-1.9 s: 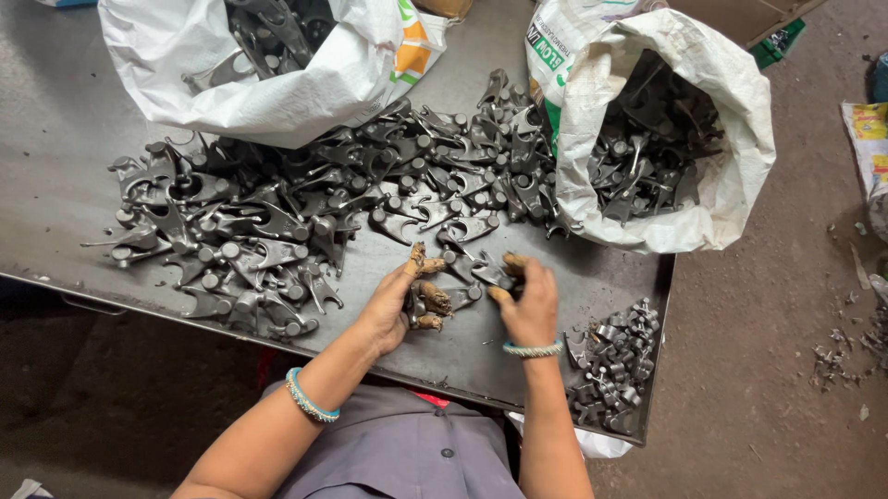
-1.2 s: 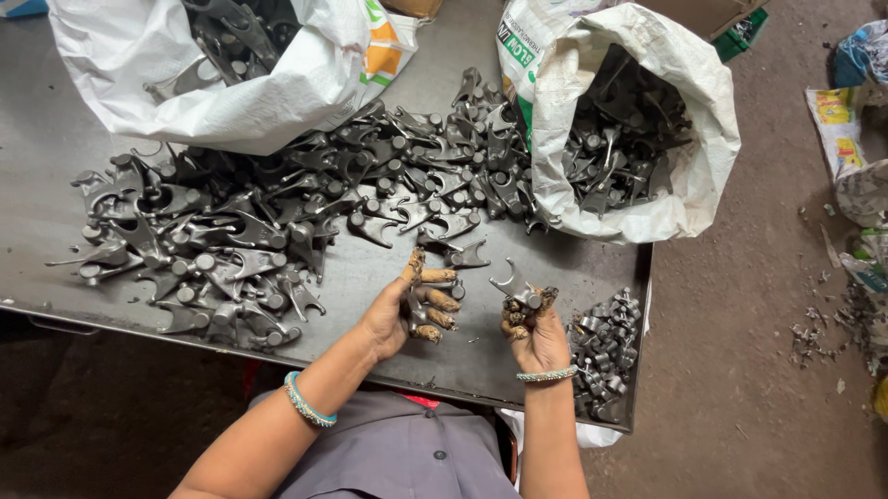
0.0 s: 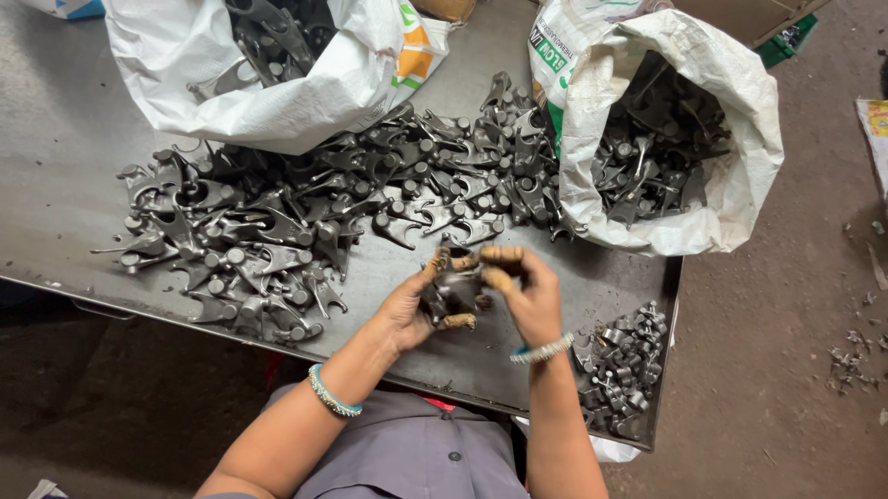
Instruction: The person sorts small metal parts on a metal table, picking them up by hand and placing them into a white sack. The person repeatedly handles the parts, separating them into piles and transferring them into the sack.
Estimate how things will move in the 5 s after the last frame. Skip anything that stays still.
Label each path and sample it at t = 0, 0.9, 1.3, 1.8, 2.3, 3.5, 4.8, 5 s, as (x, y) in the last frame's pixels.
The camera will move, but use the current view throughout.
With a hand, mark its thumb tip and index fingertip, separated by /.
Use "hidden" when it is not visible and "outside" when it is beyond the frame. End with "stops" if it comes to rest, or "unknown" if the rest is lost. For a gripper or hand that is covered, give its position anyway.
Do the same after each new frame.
grey metal fork part: (479, 229) (542, 288) (473, 298) (417, 294) hidden hidden hidden hidden
grey metal fork part: hidden (474, 257) (474, 257) (507, 265) (448, 313) hidden hidden hidden
grey metal fork part: (466, 299) (466, 299) (466, 299) (466, 299) (540, 261) hidden hidden hidden
bunch of metal fork parts: (447, 292) (451, 286) (459, 302) (418, 294) (448, 309) hidden hidden hidden
grey metal fork part: hidden hidden hidden hidden hidden (473, 304) (423, 287) (399, 278)
left hand: (441, 253)/(470, 255) (459, 265)/(471, 242) (449, 269)/(482, 264) (414, 257)/(446, 249) (454, 272)/(481, 272) (437, 254)/(455, 179) (409, 233)/(456, 258) (388, 227)/(436, 248)
right hand: (488, 270)/(492, 246) (567, 278)/(556, 269) (511, 266)/(505, 260) (507, 264)/(523, 244) (520, 263)/(536, 244) (476, 323)/(485, 293) (473, 287)/(493, 269) (458, 266)/(488, 245)

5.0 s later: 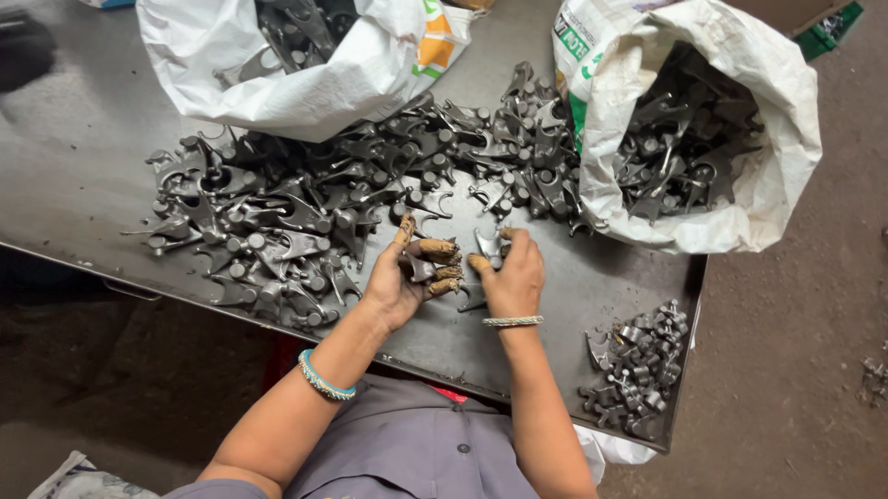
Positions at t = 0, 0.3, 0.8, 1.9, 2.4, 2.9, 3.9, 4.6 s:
grey metal fork part: (490, 247) (523, 252) (420, 264) hidden hidden hidden hidden hidden
bunch of metal fork parts: hidden hidden hidden (438, 239) (426, 253) (403, 310) (452, 324) (442, 322)
left hand: (407, 214)/(454, 237) (446, 251)/(472, 229) (415, 217)/(449, 228) (422, 181)/(471, 198) (411, 195)/(464, 206) (383, 264)/(446, 272) (453, 274)/(505, 287) (437, 275)/(492, 282)
right hand: (476, 257)/(506, 235) (533, 251)/(533, 241) (490, 303)/(492, 266) (483, 73)/(494, 44) (475, 112)/(475, 92) (502, 289)/(525, 269) (526, 316)/(529, 292) (571, 326)/(565, 310)

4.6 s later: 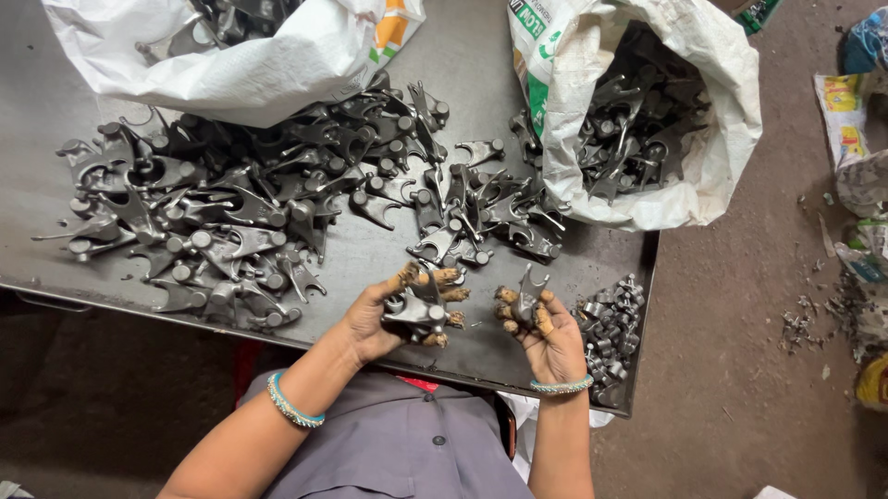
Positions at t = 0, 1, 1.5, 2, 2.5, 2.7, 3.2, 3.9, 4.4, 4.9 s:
white woven sack with green print: (638, 108) (638, 108) (638, 108) (638, 108) (635, 104) (623, 114) (662, 26) (672, 16) (652, 84) (652, 84)
bunch of metal fork parts: (415, 310) (408, 308) (442, 297) hidden hidden hidden hidden hidden hidden hidden
grey metal fork part: hidden (491, 286) (531, 289) hidden hidden hidden hidden hidden hidden hidden
left hand: (408, 263)/(463, 267) (386, 264)/(450, 270) (427, 251)/(479, 260) (677, 122)/(655, 67) (614, 121)/(553, 133) (572, 139)/(535, 145) outside (626, 13)/(591, 29) (558, 149)/(535, 130) (494, 218)/(492, 185)
right hand: (541, 306)/(534, 290) (484, 299)/(504, 280) (566, 283)/(548, 285) (693, 157)/(724, 158) (669, 156)/(652, 165) (637, 188)/(631, 216) (733, 66)/(716, 58) (738, 29)/(718, 36) (659, 164)/(621, 167) (513, 250)/(523, 222)

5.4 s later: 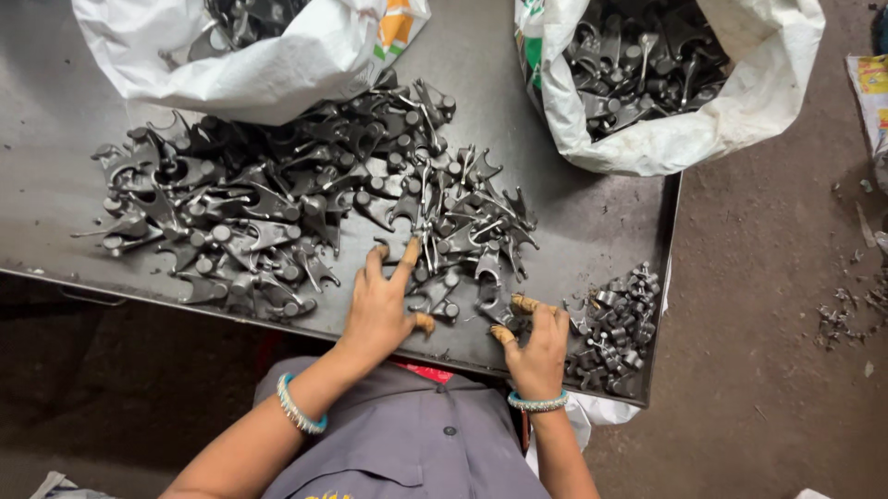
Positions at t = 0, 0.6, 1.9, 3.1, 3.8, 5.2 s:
bunch of metal fork parts: hidden hidden hidden (415, 286) (449, 281) (410, 237)
grey metal fork part: hidden hidden hidden (485, 306) (454, 276) hidden
left hand: (423, 316)/(414, 239) (426, 287)/(425, 211) (443, 304)/(435, 269) (408, 236)/(448, 260) (442, 240)/(476, 253) (377, 192)/(429, 192)
right hand: (496, 328)/(521, 303) (538, 305)/(525, 302) (494, 309)/(514, 286) (494, 324)/(514, 303) (511, 272)/(523, 251) (497, 258)/(535, 229)

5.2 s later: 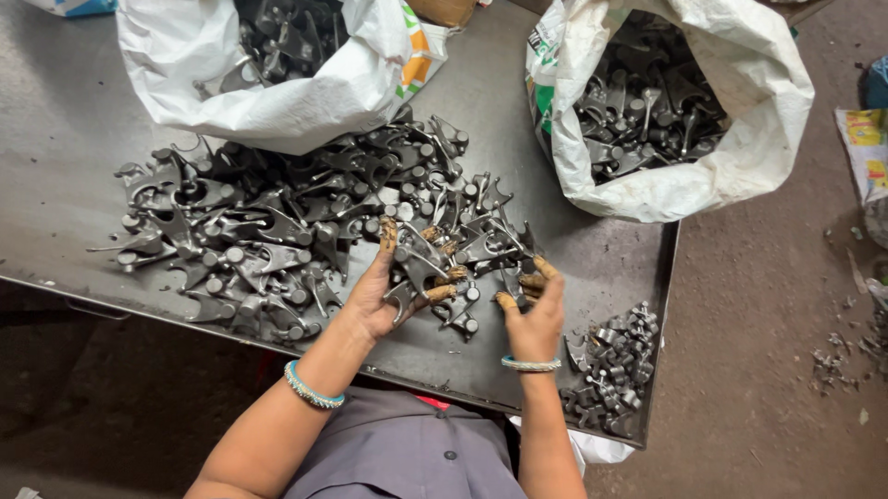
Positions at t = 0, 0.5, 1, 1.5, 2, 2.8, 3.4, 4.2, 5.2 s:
bunch of metal fork parts: (418, 270) (432, 288) (450, 295) (529, 240) hidden hidden hidden hidden hidden
grey metal fork part: (516, 284) (527, 303) hidden hidden hidden hidden hidden hidden hidden
grey metal fork part: hidden hidden hidden hidden (491, 309) (501, 307) (506, 303) (781, 466) hidden
grey metal fork part: hidden hidden hidden hidden (460, 322) (460, 322) (460, 322) (460, 322) (480, 325)
left hand: (390, 227)/(438, 228) (409, 243)/(457, 252) (443, 266)/(464, 264) (526, 202)/(544, 200) (589, 169)/(591, 155) (456, 286)/(464, 285) (450, 279)/(458, 276) (402, 283)/(391, 264) (425, 308)/(422, 272)
right hand: (499, 294)/(538, 267) (554, 302)/(544, 286) (506, 284)/(512, 275) (485, 320)/(489, 296) (492, 322)/(509, 310) (532, 305)/(512, 299) (535, 306)/(520, 298) (796, 459)/(794, 467) (472, 334)/(495, 314)

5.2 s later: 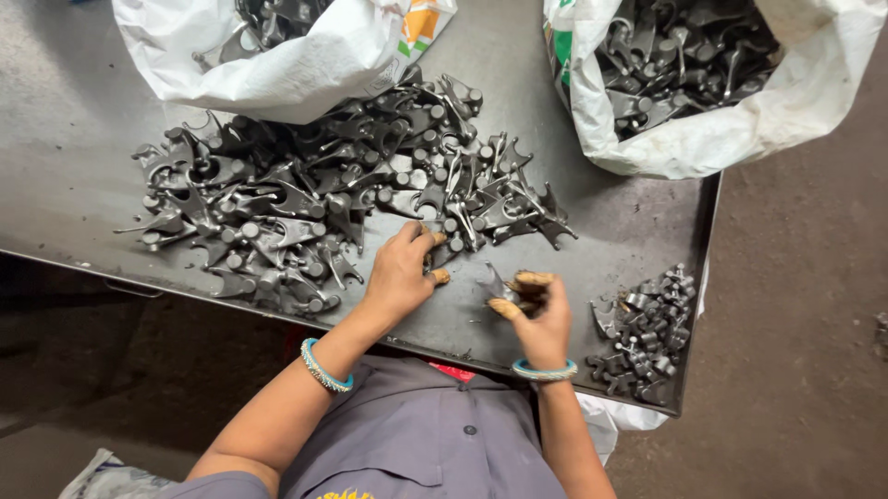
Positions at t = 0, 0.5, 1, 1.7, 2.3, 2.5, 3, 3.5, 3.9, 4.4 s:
grey metal fork part: (504, 290) (550, 281) (598, 343) hidden hidden hidden hidden hidden hidden hidden
grey metal fork part: hidden hidden (463, 268) (463, 268) (465, 273) (488, 282) (509, 261) hidden hidden hidden
grey metal fork part: hidden hidden hidden hidden hidden hidden hidden (454, 240) (490, 276) (533, 276)
left hand: (446, 274)/(441, 237) (469, 282)/(468, 254) (449, 243)/(445, 223) (461, 236)/(468, 224) (403, 227)/(401, 214) (427, 239)/(418, 226) (461, 250)/(467, 241) (413, 214)/(427, 209) (435, 229)/(427, 221) (458, 243)/(455, 247)
right hand: (495, 299)/(519, 279) (562, 282)/(547, 269) (600, 356)/(604, 343) (680, 448)/(698, 447) (484, 284)/(471, 257) (483, 293)/(500, 275) (535, 255)/(522, 251) (478, 267)/(472, 244) (490, 298)/(504, 265) (563, 286)/(543, 275)

